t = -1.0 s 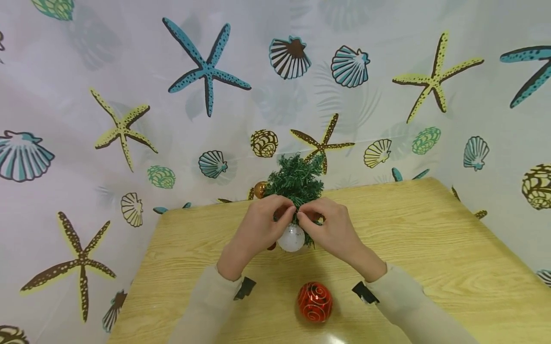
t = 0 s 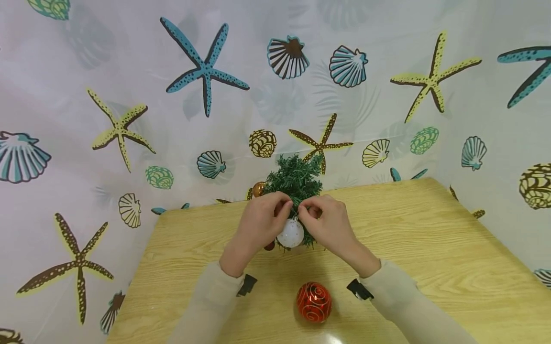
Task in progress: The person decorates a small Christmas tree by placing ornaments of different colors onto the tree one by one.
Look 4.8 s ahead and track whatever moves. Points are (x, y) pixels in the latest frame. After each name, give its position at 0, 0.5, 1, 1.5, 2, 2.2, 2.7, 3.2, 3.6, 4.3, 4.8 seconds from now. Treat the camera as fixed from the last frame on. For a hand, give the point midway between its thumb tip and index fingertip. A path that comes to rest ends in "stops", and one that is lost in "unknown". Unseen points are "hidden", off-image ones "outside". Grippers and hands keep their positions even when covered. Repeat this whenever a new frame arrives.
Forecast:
left hand: (293, 203) (292, 202) (293, 207) (294, 212) (292, 186) (294, 183) (299, 185) (296, 186) (290, 185) (284, 184) (283, 184)
right hand: (300, 207) (300, 208) (297, 211) (298, 214) (308, 215) (312, 215) (317, 216) (313, 232) (307, 254) (303, 290) (304, 293)

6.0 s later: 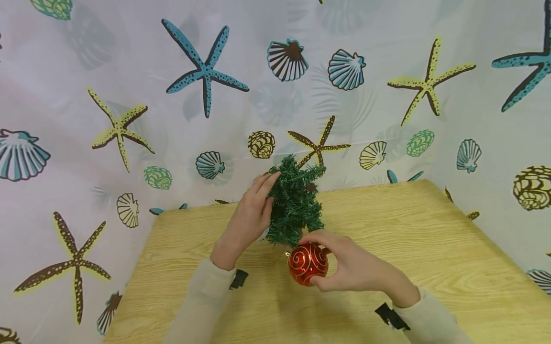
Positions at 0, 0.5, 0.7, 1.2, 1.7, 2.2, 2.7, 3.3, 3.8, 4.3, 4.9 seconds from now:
red ball ornament with gold swirls: (307, 265) (309, 254) (310, 247) (313, 238) (315, 232) (314, 232) (314, 237) (312, 240) (309, 242) (307, 244) (305, 249)
left hand: (279, 184) (276, 183) (276, 182) (279, 184) (290, 202) (299, 217) (294, 206) (301, 208) (306, 213) (302, 216) (289, 218)
right hand: (304, 257) (308, 248) (311, 243) (315, 235) (316, 229) (316, 229) (314, 233) (315, 235) (312, 222) (304, 218) (298, 218)

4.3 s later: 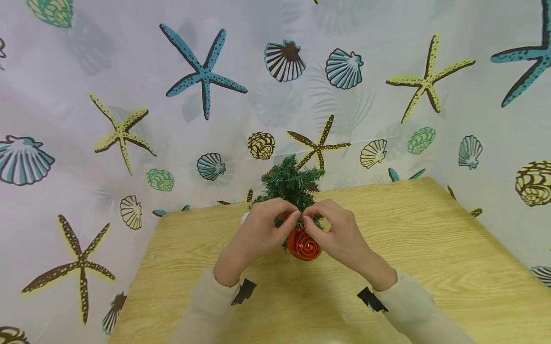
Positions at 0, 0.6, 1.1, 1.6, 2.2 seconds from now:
left hand: (301, 215) (288, 218) (287, 212) (285, 213) (289, 215)

